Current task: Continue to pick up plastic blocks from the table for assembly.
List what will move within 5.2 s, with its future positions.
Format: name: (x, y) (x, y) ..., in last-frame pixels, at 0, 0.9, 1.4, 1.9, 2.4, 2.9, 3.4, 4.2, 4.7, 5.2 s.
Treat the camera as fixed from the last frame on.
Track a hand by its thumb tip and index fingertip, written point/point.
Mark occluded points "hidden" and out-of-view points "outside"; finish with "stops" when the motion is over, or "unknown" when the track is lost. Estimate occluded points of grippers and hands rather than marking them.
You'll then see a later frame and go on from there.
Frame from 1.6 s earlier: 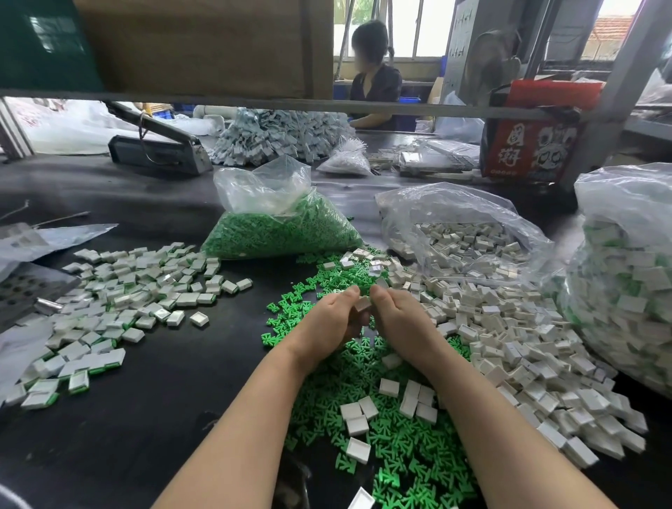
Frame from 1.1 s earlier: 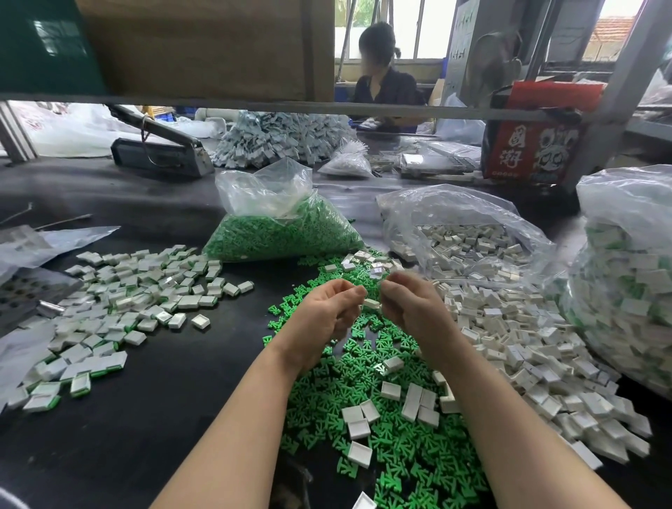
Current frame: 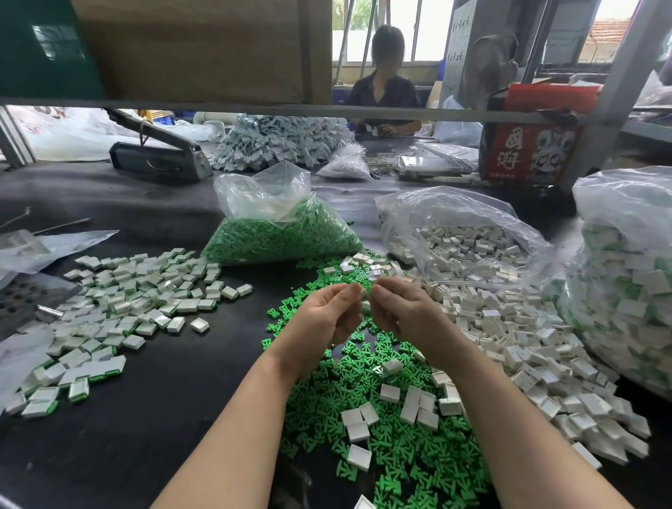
left hand: (363, 282)/(360, 307) (358, 299)/(357, 313) (366, 303)/(356, 330) (357, 299)/(356, 324) (365, 299)/(377, 322) (371, 299)/(384, 319) (369, 297)/(377, 318) (360, 298)/(356, 321) (351, 290)/(344, 321) (361, 293)/(353, 321)
right hand: (370, 290)/(374, 308) (369, 294)/(379, 311) (370, 307)/(387, 323) (365, 290)/(370, 323) (368, 289)/(367, 329) (364, 288)/(368, 336) (369, 289)/(370, 327) (372, 295)/(386, 315) (411, 277)/(424, 300) (374, 288)/(389, 314)

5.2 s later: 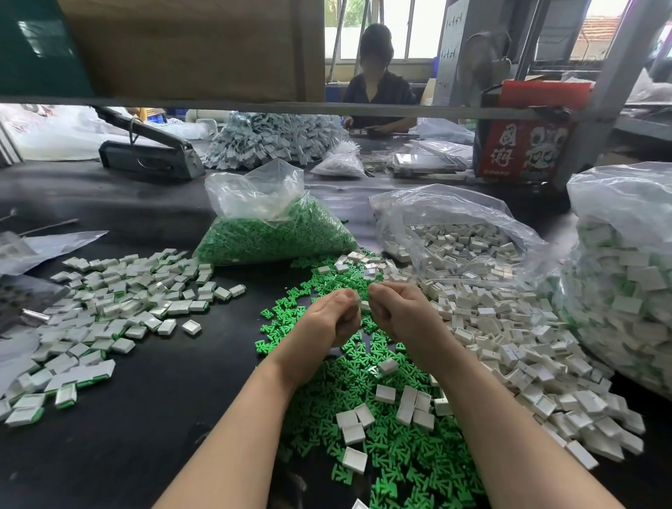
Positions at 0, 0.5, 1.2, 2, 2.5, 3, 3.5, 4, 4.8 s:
left hand: (356, 292)/(348, 322) (353, 294)/(346, 321) (362, 299)/(370, 318) (356, 296)/(367, 316) (356, 295)/(366, 317) (357, 293)/(369, 312) (358, 294)/(365, 316) (360, 297)/(370, 321) (356, 298)/(364, 315)
right hand: (369, 287)/(384, 313) (366, 289)/(380, 317) (366, 288)/(371, 323) (364, 299)/(370, 321) (366, 286)/(368, 316) (372, 283)/(370, 316) (368, 286)/(366, 308) (365, 298)/(374, 324) (370, 289)/(377, 319)

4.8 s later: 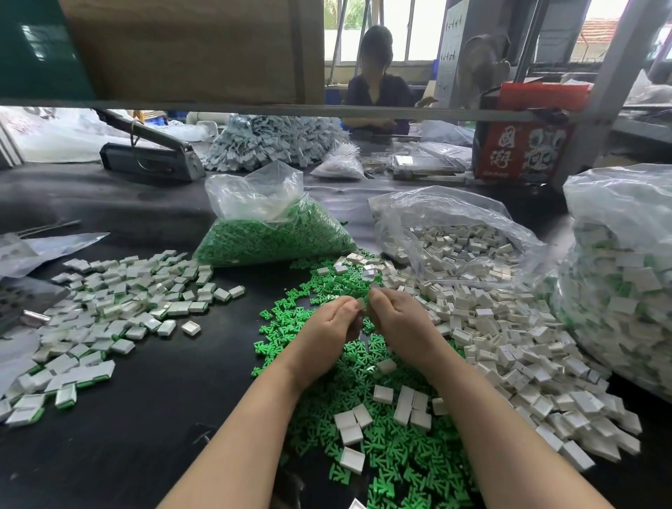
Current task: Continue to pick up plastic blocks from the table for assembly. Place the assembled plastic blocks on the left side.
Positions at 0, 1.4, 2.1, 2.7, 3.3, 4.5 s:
small white plastic block: (363, 310) hidden hidden hidden hidden (358, 293)
left hand: (355, 299)/(362, 316) (357, 301)/(367, 320) (358, 301)/(365, 322) (362, 305)/(368, 321) (360, 305)/(363, 325) (361, 299)/(365, 286)
right hand: (368, 290)/(376, 320) (367, 291)/(373, 321) (363, 306)/(370, 325) (362, 313)/(373, 330) (361, 310)/(371, 328) (372, 281)/(377, 304)

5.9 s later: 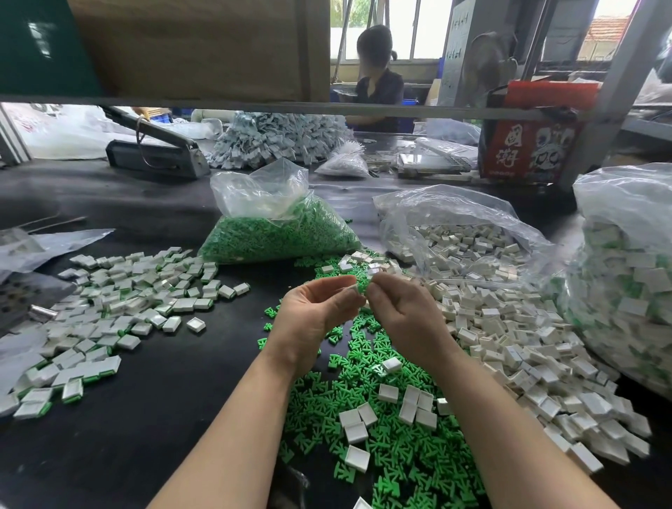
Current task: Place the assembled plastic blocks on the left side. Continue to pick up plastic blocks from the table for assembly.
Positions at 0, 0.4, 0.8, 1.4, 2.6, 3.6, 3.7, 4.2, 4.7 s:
small white plastic block: (360, 289) (361, 291) (361, 294) (362, 298) (363, 302) (362, 302) (363, 302) (366, 305) hidden
left hand: (360, 294)/(361, 281) (359, 296)/(360, 285) (360, 296)/(361, 286) (358, 296)/(359, 286) (359, 305)/(361, 297) (359, 305)/(359, 297) (360, 306)/(360, 296) (363, 308)/(363, 301) (361, 303)/(360, 296)
right hand: (366, 287)/(377, 306) (366, 287)/(372, 310) (368, 285)/(371, 309) (368, 286)/(374, 310) (367, 303)/(373, 323) (366, 302)/(368, 322) (366, 303)/(371, 322) (371, 305)/(384, 324) (377, 299)/(384, 319)

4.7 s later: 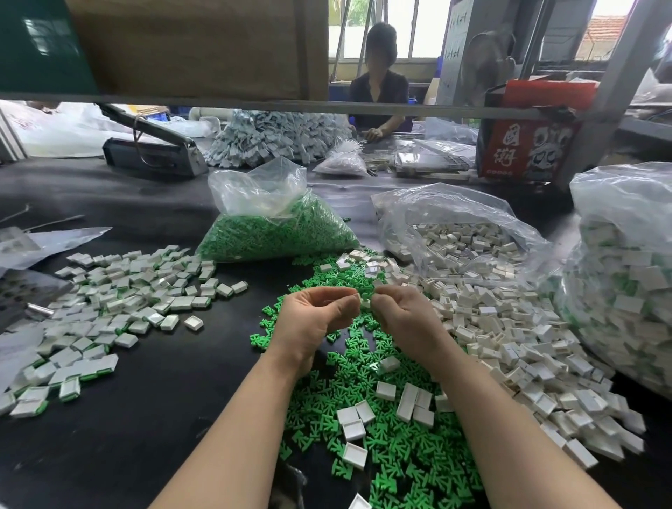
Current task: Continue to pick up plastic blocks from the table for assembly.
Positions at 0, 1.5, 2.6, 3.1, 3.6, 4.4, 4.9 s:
left hand: (359, 301)/(358, 294) (356, 313)/(361, 303) (361, 301)/(354, 332) (360, 300)/(349, 322) (357, 297)/(367, 317) (358, 306)/(353, 330) (361, 306)/(369, 326)
right hand: (375, 297)/(382, 317) (358, 310)/(366, 332) (364, 307)/(379, 328) (370, 304)/(387, 319) (371, 303)/(386, 316) (369, 305)/(381, 327) (359, 296)/(367, 332)

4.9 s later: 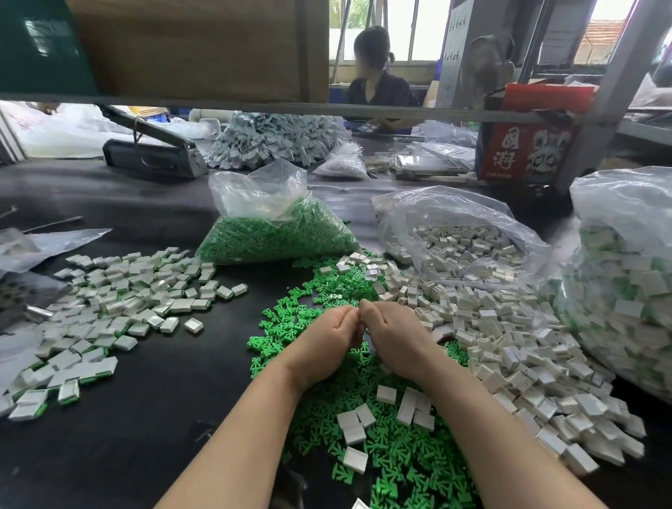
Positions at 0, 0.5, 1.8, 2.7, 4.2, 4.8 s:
small white plastic block: hidden hidden hidden (368, 304) hidden (345, 286)
left hand: (361, 309)/(369, 329) (363, 304)/(382, 315) (374, 306)/(368, 334) (369, 303)/(371, 322) (367, 296)/(369, 289) (350, 291)/(346, 284)
right hand: (359, 299)/(367, 335) (363, 295)/(365, 333) (369, 288)/(367, 313) (365, 283)/(371, 318) (361, 293)/(357, 288) (355, 347)/(353, 334)

